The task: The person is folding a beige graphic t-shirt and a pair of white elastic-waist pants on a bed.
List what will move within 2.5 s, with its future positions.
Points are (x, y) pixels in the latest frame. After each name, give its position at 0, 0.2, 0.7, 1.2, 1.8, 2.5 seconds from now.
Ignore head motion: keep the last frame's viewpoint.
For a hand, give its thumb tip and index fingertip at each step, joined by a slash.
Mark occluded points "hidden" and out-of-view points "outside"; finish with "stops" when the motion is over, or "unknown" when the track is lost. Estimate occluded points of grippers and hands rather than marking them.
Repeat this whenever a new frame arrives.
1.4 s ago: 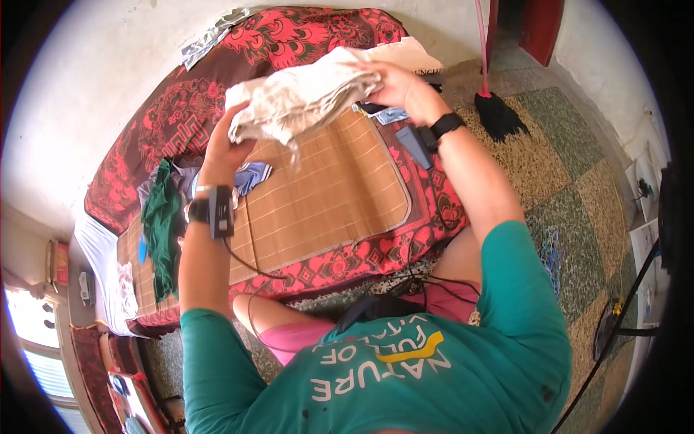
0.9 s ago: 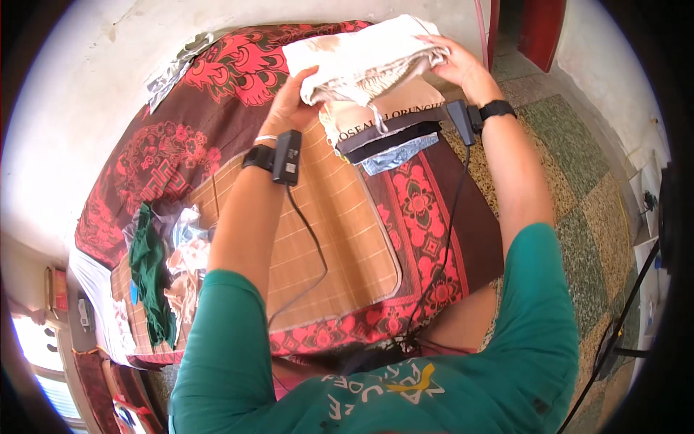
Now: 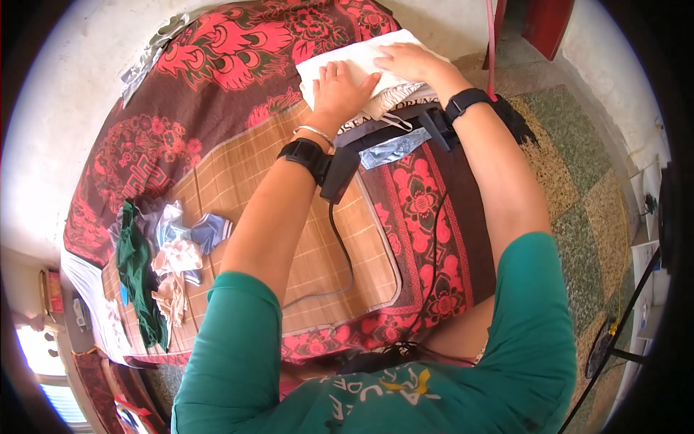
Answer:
left hand: (374, 78)/(338, 59) (376, 89)/(340, 70) (315, 139)/(291, 119) (248, 319)/(234, 305) (207, 305)/(192, 293) (186, 283)/(178, 283)
right hand: (376, 59)/(375, 45) (385, 80)/(388, 61) (405, 75)/(414, 52) (399, 173)/(421, 149) (291, 277)/(290, 251) (294, 282)/(288, 258)

